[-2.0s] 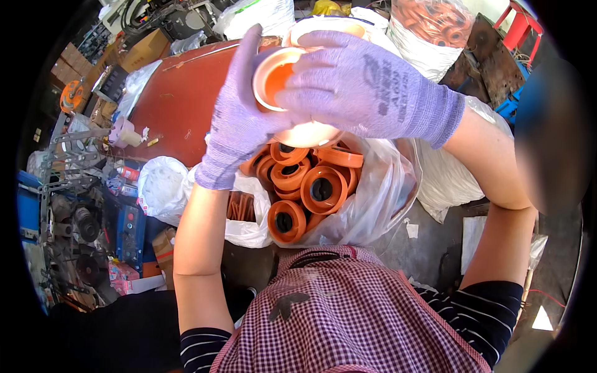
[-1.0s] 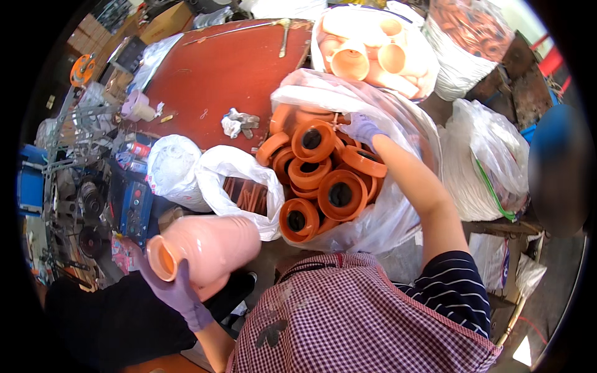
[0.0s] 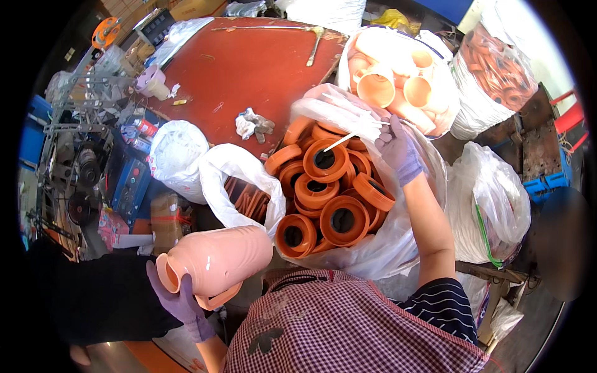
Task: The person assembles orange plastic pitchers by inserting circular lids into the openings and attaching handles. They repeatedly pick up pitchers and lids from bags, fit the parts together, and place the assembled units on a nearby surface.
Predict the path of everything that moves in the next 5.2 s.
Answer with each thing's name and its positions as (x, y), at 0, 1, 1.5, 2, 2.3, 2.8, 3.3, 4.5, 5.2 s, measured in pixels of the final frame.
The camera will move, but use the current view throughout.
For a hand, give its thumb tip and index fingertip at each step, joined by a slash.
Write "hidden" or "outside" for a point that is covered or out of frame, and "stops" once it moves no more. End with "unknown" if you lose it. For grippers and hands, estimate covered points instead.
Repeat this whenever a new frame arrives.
peach plastic pitcher: (218, 261) (193, 283) (176, 275) (186, 263) (176, 258) (151, 261) (144, 292) (155, 277) (160, 274)
translucent white gasket ring: hidden hidden hidden hidden hidden (155, 235) (149, 294) (167, 281) hidden
left hand: (184, 277)/(150, 262) (198, 294)/(158, 286) (181, 286)/(153, 279) (192, 277)/(165, 283) (182, 270)/(159, 274) (159, 266)/(133, 269) (167, 288)/(132, 284) (187, 284)/(153, 270) (161, 274)/(138, 267)
right hand: (395, 115)/(385, 121) (379, 129)/(376, 125) (222, 151)/(223, 151) (204, 151)/(203, 152) (190, 144)/(187, 145) (164, 235)/(158, 235) (161, 294)/(151, 300) (170, 292)/(173, 288) (162, 265)/(150, 267)

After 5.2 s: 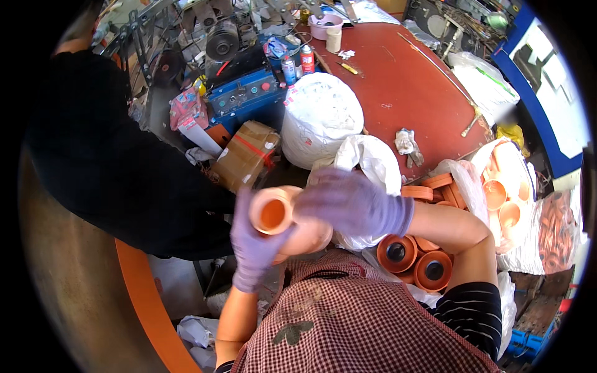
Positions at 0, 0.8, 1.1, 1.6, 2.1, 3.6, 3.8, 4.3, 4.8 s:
peach plastic pitcher: (291, 220) (290, 214) (280, 228) (273, 218) (266, 217) (251, 241) (254, 240) (274, 212) (271, 195)
red and white label sticker: hidden (296, 107) (293, 106) (309, 102) (283, 169) (281, 201) (283, 209) (296, 181) (298, 170)
left hand: (293, 221)/(260, 190) (237, 238)/(249, 239) (238, 263)/(259, 266) (234, 260)/(252, 261) (222, 275)/(244, 271) (216, 297)/(231, 287) (216, 297)/(229, 287) (237, 267)/(239, 261) (239, 253)/(233, 242)
right hand: (324, 220)/(305, 211) (294, 107)/(301, 106) (292, 105)/(296, 107) (308, 103)/(310, 104) (292, 162)/(292, 160) (273, 209)/(274, 167) (273, 200)/(275, 184) (299, 175)/(289, 157) (284, 146)/(285, 149)

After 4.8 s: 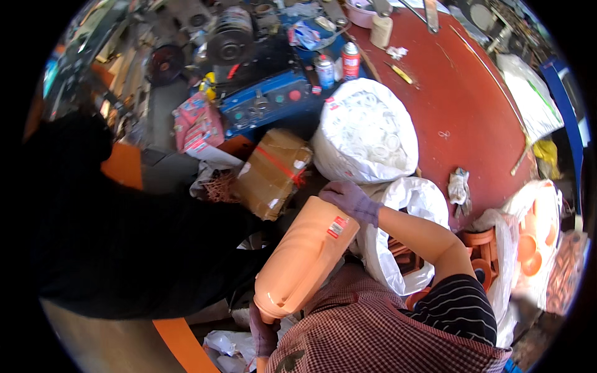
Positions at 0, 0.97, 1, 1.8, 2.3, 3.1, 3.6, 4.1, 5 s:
peach plastic pitcher: (306, 257) (316, 235) (316, 235) (311, 279) (307, 306) (306, 307) (306, 308) (319, 279) (226, 94)
red and white label sticker: (338, 227) (319, 230) (319, 232) (302, 284) (308, 298) (324, 298) (326, 297) (345, 242) hidden
yellow-handled trimming knife: (401, 74) (397, 67) (397, 68) (343, 235) (302, 358) outside (405, 314) (468, 176) (461, 198)
left hand: (271, 314)/(264, 300) (290, 276)/(283, 266) (290, 273)/(283, 265) (263, 305)/(272, 302) (265, 323)/(275, 322) (255, 327)/(258, 318) (253, 328)/(262, 324) (266, 311)/(283, 310) (234, 142)/(213, 153)
right hand: (323, 198)/(322, 196) (400, 72)/(402, 67) (402, 71)/(404, 66) (342, 230)/(340, 238) (317, 333)/(322, 333) (341, 355)/(325, 342) (385, 302)/(390, 293) (459, 176)/(458, 178) (454, 202)/(456, 201)

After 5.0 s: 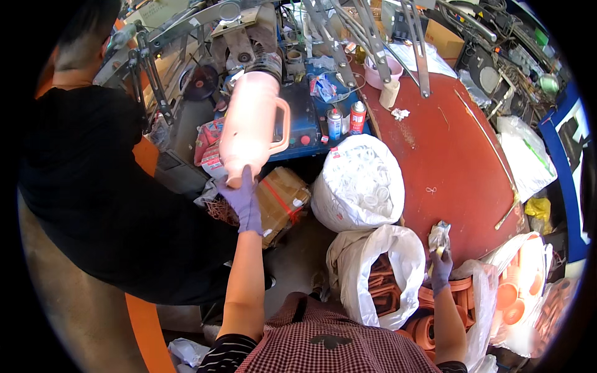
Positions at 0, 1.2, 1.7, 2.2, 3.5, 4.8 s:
peach plastic pitcher: (251, 126) (263, 80) (263, 80) (263, 80) (263, 80) hidden
yellow-handled trimming knife: (440, 248) (456, 264) (452, 256) (452, 258) (391, 293) hidden
thin wire with tape: (431, 190) (431, 190) (431, 190) (429, 194) (218, 317) hidden
left hand: (249, 167)/(229, 171) (323, 208)/(319, 195) (427, 195)/(424, 187) (425, 196)/(420, 192) (224, 323)/(224, 321) outside
right hand: (434, 252)/(436, 251) (450, 264)/(452, 265) (448, 253)/(446, 255) (447, 256)/(445, 258) (243, 334)/(233, 311) unknown

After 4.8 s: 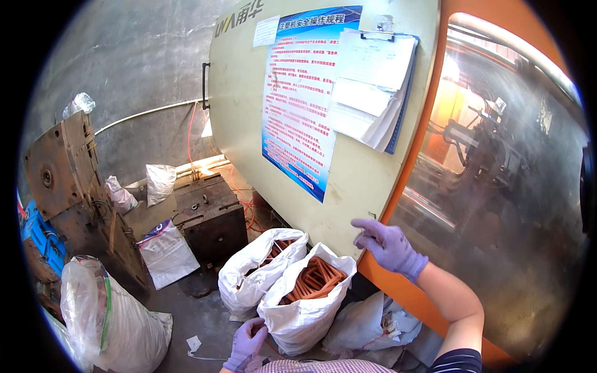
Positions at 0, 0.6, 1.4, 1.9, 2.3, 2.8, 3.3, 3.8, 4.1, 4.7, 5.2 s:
thin wire with tape: hidden hidden (335, 22) (343, 11) (348, 11) (345, 13) (349, 12) (351, 13) (349, 16) (369, 1) (390, 7)
left hand: (266, 330)/(263, 322) (238, 244)/(242, 240) (326, 140)/(320, 114) (326, 141)/(321, 116) unknown
right hand: (364, 239)/(356, 223) (309, 114)/(308, 114) (329, 10)/(336, 9) outside outside (346, 1)/(343, 5) (350, 2)/(350, 6) outside (344, 3)/(355, 2) outside outside

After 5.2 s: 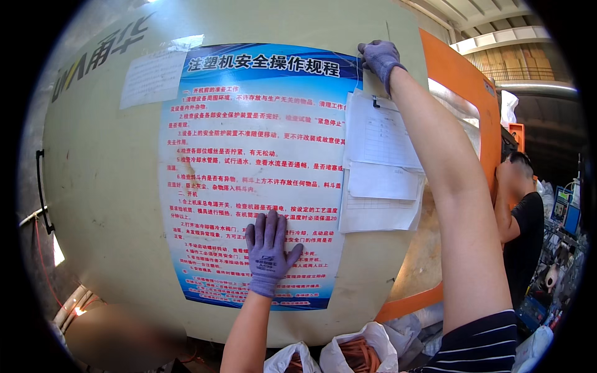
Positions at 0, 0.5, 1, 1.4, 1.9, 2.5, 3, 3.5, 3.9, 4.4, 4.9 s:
thin wire with tape: (358, 62) (357, 66) (349, 67) (351, 68) (348, 70) (365, 74) hidden hidden hidden hidden hidden
left hand: (300, 244)/(282, 217) (301, 244)/(282, 216) (300, 244)/(281, 216) (298, 244)/(280, 216) (297, 244)/(277, 216) (290, 245)/(271, 216) (328, 363)/(325, 344) outside outside outside (425, 336)/(428, 339)
right hand: (359, 46)/(363, 52) (357, 59)/(360, 61) (355, 56)/(358, 56) (367, 61)/(356, 56) (361, 66)/(350, 59) (373, 186)/(364, 172) outside outside outside outside outside

